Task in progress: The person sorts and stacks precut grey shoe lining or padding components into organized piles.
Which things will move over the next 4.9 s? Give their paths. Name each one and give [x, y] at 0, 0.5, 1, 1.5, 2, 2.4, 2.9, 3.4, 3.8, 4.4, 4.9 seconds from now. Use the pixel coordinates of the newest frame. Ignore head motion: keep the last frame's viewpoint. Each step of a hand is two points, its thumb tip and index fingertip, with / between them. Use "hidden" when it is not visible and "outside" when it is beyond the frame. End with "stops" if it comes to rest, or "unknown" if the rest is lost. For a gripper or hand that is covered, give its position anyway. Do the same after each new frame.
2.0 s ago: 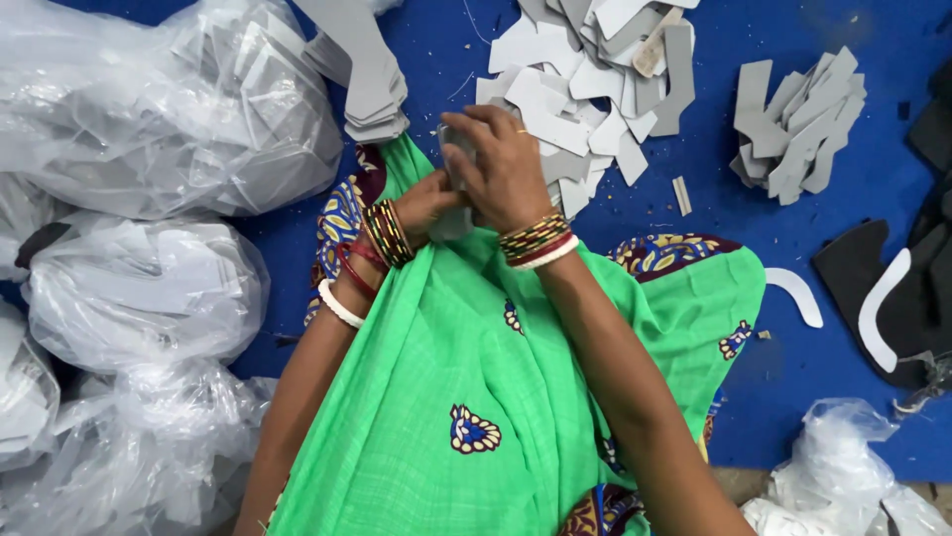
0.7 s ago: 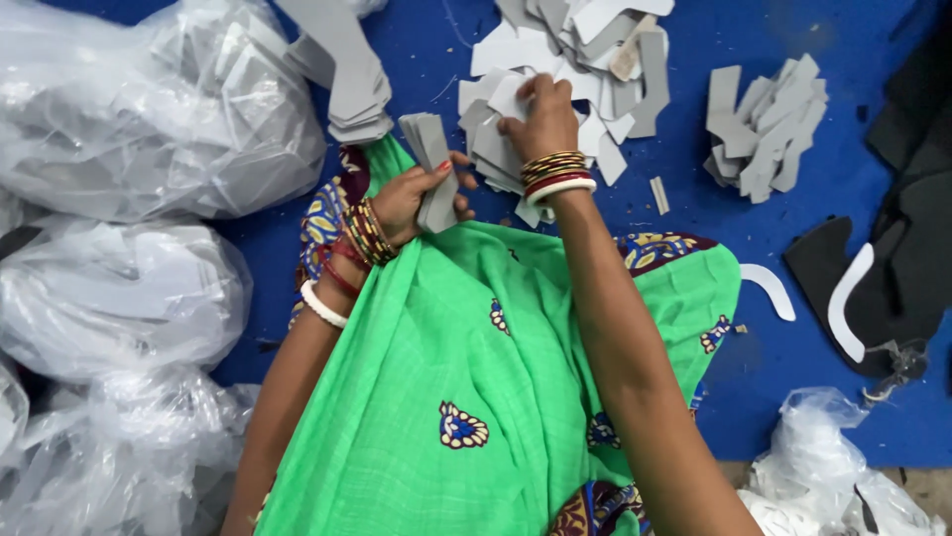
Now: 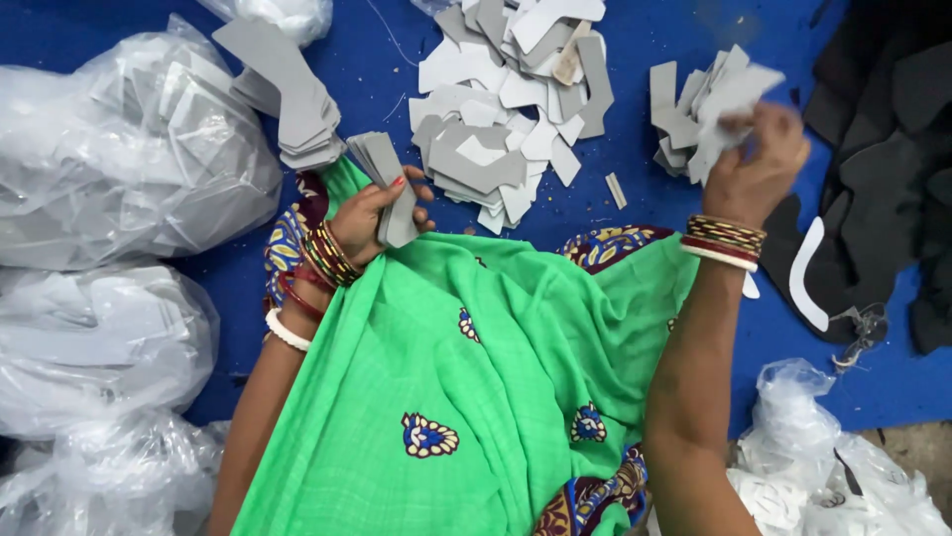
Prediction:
darker grey curved lining piece: [597, 86] [598, 88] [593, 88] [394, 194] hidden hidden hidden hidden hidden hidden hidden
light grey curved lining piece: [480, 150] [480, 150] [480, 150] [482, 150] [688, 113] [703, 110] hidden hidden hidden hidden hidden
light grey curved lining piece: hidden hidden hidden hidden [493, 172] [479, 156] [408, 191] hidden hidden hidden hidden
grey curved lining piece: hidden hidden hidden hidden hidden hidden hidden [462, 174] [589, 138] [684, 100] [685, 103]
left hand: [400, 179]/[420, 177] [401, 181]/[420, 178] [397, 179]/[417, 173] [381, 165]/[425, 164] [399, 198]/[426, 181] [400, 180]/[426, 183] [372, 158]/[428, 178] [398, 176]/[420, 177] [400, 178]/[419, 175] stops
right hand: [733, 133]/[741, 119] [575, 126]/[599, 108] [592, 112]/[595, 108] [485, 191]/[484, 160] [681, 136]/[695, 123] [486, 177]/[499, 147] [448, 204]/[437, 190] [490, 201]/[491, 174] [599, 159]/[598, 156] [684, 133]/[700, 127] [503, 186]/[524, 186]

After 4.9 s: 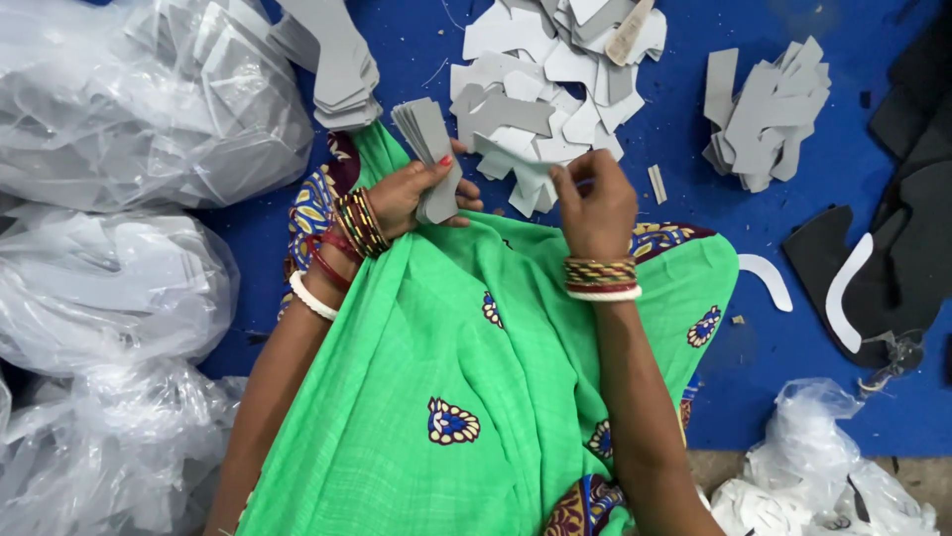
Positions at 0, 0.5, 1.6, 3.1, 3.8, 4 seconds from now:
grey curved lining piece: hidden hidden [523, 133] [492, 138] [454, 135] [449, 143]
left hand: [445, 157]/[464, 149] [443, 157]/[463, 137] [448, 158]/[458, 140] [444, 153]/[467, 144] [434, 139]/[468, 143] [447, 157]/[474, 150]
right hand: [547, 175]/[568, 177] [484, 145]/[495, 138] [816, 129]/[824, 107] [507, 164]/[520, 126] [503, 181]/[463, 162] [495, 187]/[463, 131]

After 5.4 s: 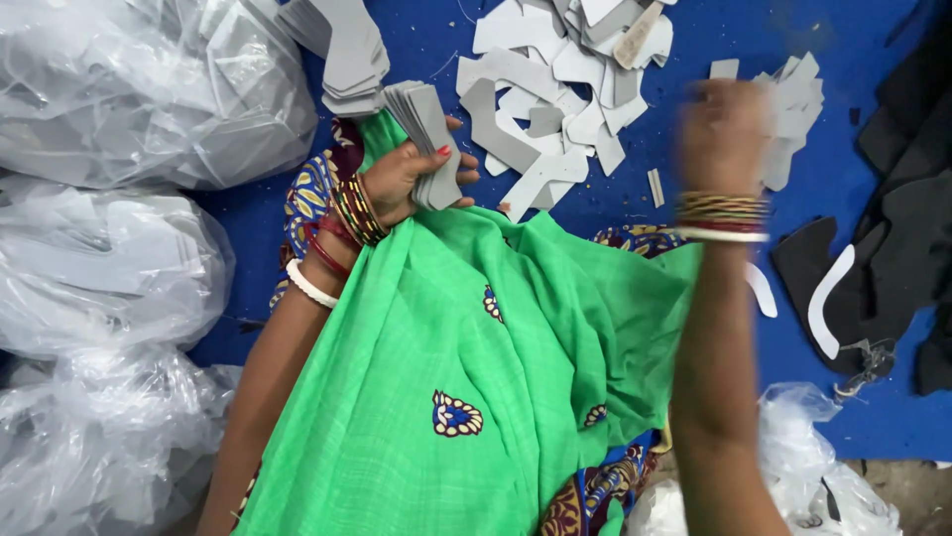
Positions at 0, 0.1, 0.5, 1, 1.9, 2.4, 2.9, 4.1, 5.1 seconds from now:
darker grey curved lining piece: [491, 131] [491, 131] [517, 83] [466, 153] hidden hidden hidden hidden hidden
light grey curved lining piece: [540, 177] [540, 177] [540, 177] [531, 184] [764, 109] hidden hidden hidden hidden
light grey curved lining piece: hidden hidden [514, 135] [514, 135] [514, 135] [529, 129] [764, 131] hidden hidden
darker grey curved lining piece: hidden hidden hidden hidden [553, 170] [553, 170] [553, 170] [461, 145] hidden
light grey curved lining piece: hidden hidden hidden hidden [567, 170] [567, 170] [567, 170] [567, 170] [542, 142]
left hand: [448, 151]/[462, 130] [446, 149]/[460, 129] [448, 144]/[464, 136] [458, 165]/[480, 151] [449, 154]/[464, 133] [451, 156]/[466, 136] [446, 154]/[459, 135] [450, 154]/[463, 109] [440, 134]/[465, 122]
right hand: [694, 125]/[693, 103] [574, 146]/[577, 127] [532, 119]/[533, 109] [547, 170]/[552, 144] [630, 159]/[637, 139] [528, 145]/[537, 118] [735, 183]/[746, 151] [466, 183]/[464, 183] [570, 159]/[567, 153]

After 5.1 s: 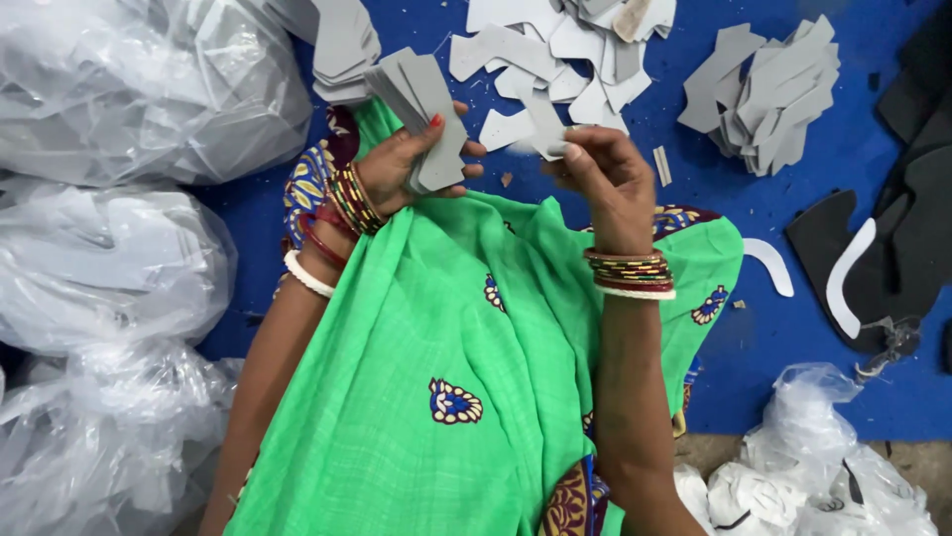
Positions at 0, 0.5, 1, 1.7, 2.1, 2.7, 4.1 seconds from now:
stack of grey lining pieces: [422, 119] [426, 127] [425, 146] [418, 135] [409, 127] [416, 132] [404, 131]
light grey curved lining piece: [544, 128] [442, 119] hidden hidden hidden hidden hidden
light grey curved lining piece: [507, 128] [507, 128] [507, 128] [509, 131] [438, 118] hidden hidden
light grey curved lining piece: hidden hidden [516, 3] [516, 3] [516, 3] [516, 3] [494, 57]
left hand: [438, 123]/[464, 110] [447, 142]/[467, 131] [443, 157]/[463, 145] [437, 140]/[455, 128] [431, 136]/[459, 119] [434, 144]/[451, 118] [424, 139]/[438, 116]
right hand: [574, 146]/[571, 140] [464, 138]/[471, 110] [418, 121]/[416, 85] [524, 132]/[532, 119] [467, 170]/[467, 160] [508, 65]/[506, 18] [516, 77]/[527, 50]

